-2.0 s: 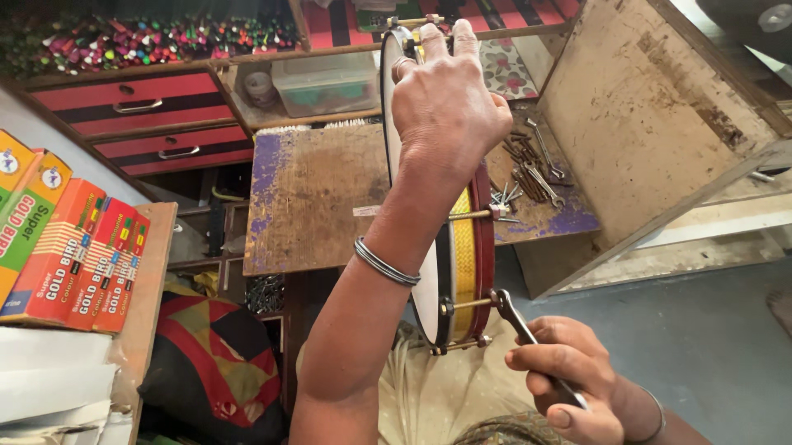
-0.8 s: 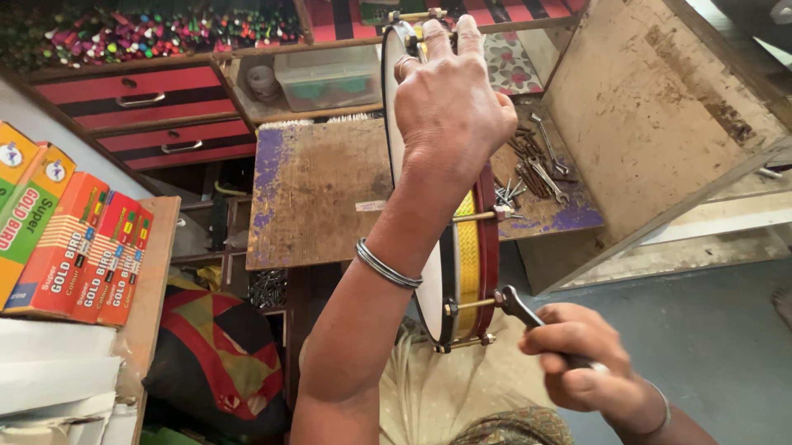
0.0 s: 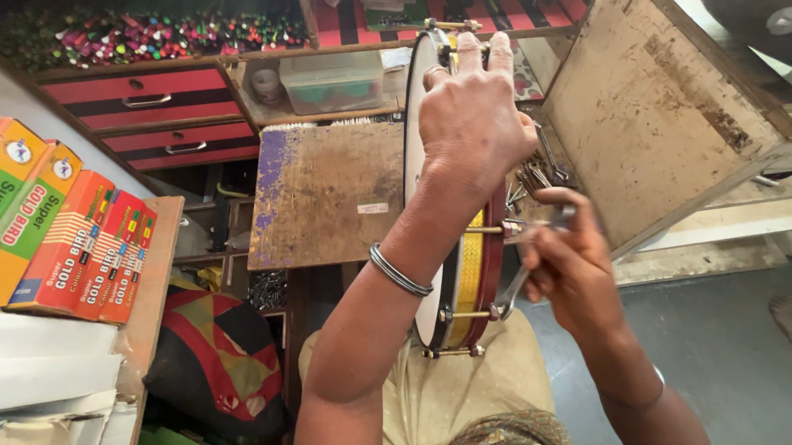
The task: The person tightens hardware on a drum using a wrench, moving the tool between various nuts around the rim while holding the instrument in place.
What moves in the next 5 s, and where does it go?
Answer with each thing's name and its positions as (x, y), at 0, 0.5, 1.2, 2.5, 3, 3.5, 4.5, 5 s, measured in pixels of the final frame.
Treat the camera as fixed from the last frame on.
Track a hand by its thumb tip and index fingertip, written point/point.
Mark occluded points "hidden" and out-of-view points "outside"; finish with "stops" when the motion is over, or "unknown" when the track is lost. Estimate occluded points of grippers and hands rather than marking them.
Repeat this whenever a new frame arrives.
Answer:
yellow and maroon drum: (460, 195) (457, 193) (475, 210) (460, 195) (461, 195) (448, 194) (456, 199) (463, 202)
steel open-ended wrench: (533, 261) (533, 348) (502, 278) (527, 349) (531, 262) (557, 329) (539, 266) (578, 269)
left hand: (511, 117)/(493, 30) (501, 114)/(480, 26) (527, 132)/(525, 35) (500, 114)/(484, 26) (503, 113)/(480, 24) (478, 107)/(449, 27) (507, 117)/(476, 22) (567, 107)/(480, 36)
right hand: (536, 234)/(531, 198) (534, 375)/(553, 379) (504, 245)/(491, 216) (503, 378)/(513, 403) (536, 236)/(535, 201) (560, 357)/(587, 354) (551, 239)/(554, 205) (593, 246)/(599, 214)

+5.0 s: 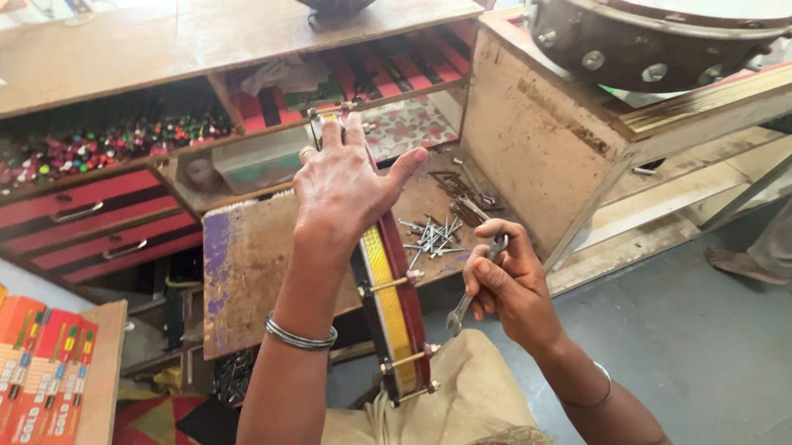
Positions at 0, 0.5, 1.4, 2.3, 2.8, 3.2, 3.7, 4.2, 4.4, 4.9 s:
yellow and maroon drum: (370, 251) (372, 256) (341, 227) (336, 215) (315, 225) (339, 237) (344, 232) (386, 214) (383, 210) (355, 216)
steel open-ended wrench: (476, 283) (494, 273) (468, 232) (488, 212) (498, 221) (468, 261) (431, 292) (525, 264) (531, 259) (475, 259)
left hand: (425, 156)/(347, 114) (418, 154)/(357, 127) (378, 124)/(332, 108) (359, 94)/(313, 87) (282, 97)/(252, 108) (310, 80)/(270, 96) (315, 83)/(272, 92) (317, 83)/(321, 97) (309, 78)/(311, 96) (305, 85)/(308, 97)
right hand: (481, 260)/(479, 233) (502, 251)/(503, 225) (475, 211)/(475, 192) (498, 193)/(502, 170) (510, 203)/(514, 181) (467, 265)/(476, 238) (419, 304)/(438, 262) (519, 276)/(510, 255) (524, 268)/(517, 249) (474, 263)/(480, 248)

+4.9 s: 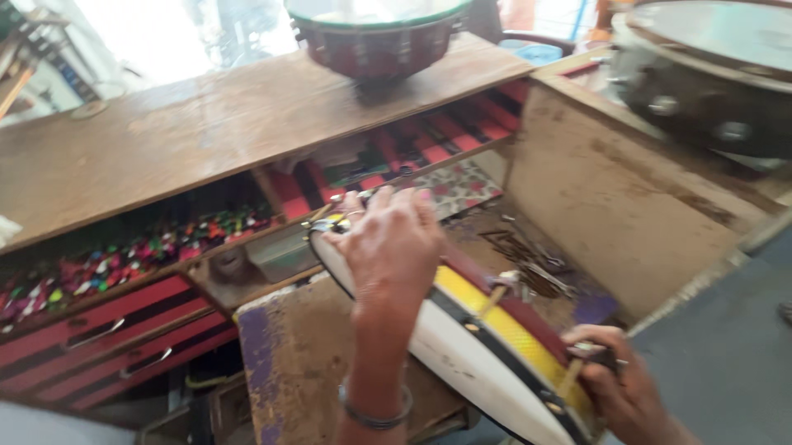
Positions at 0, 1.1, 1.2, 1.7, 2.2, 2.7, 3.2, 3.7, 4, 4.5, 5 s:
yellow and maroon drum: (460, 319) (491, 353) (494, 352) (498, 358) (485, 346) (449, 341) (415, 336) (459, 339) (456, 341) stops
steel open-ended wrench: (589, 354) (583, 388) (586, 389) (579, 404) (568, 404) (530, 394) outside outside outside outside outside
left hand: (423, 195)/(414, 200) (452, 207)/(386, 193) (457, 204)/(387, 195) (473, 199)/(404, 195) (475, 206)/(402, 193) (425, 207)/(359, 199) (446, 220)/(399, 196) (475, 217)/(415, 155) (481, 217)/(412, 168) (470, 230)/(430, 173) (454, 231)/(401, 191)
right hand: (591, 360)/(590, 338) (573, 399)/(569, 371) (575, 400)/(570, 371) (569, 415)/(562, 388) (562, 418)/(553, 391) (522, 403)/(519, 380) (458, 444)/(458, 427) outside/(510, 426) outside/(513, 432) outside/(501, 436) outside/(528, 433)

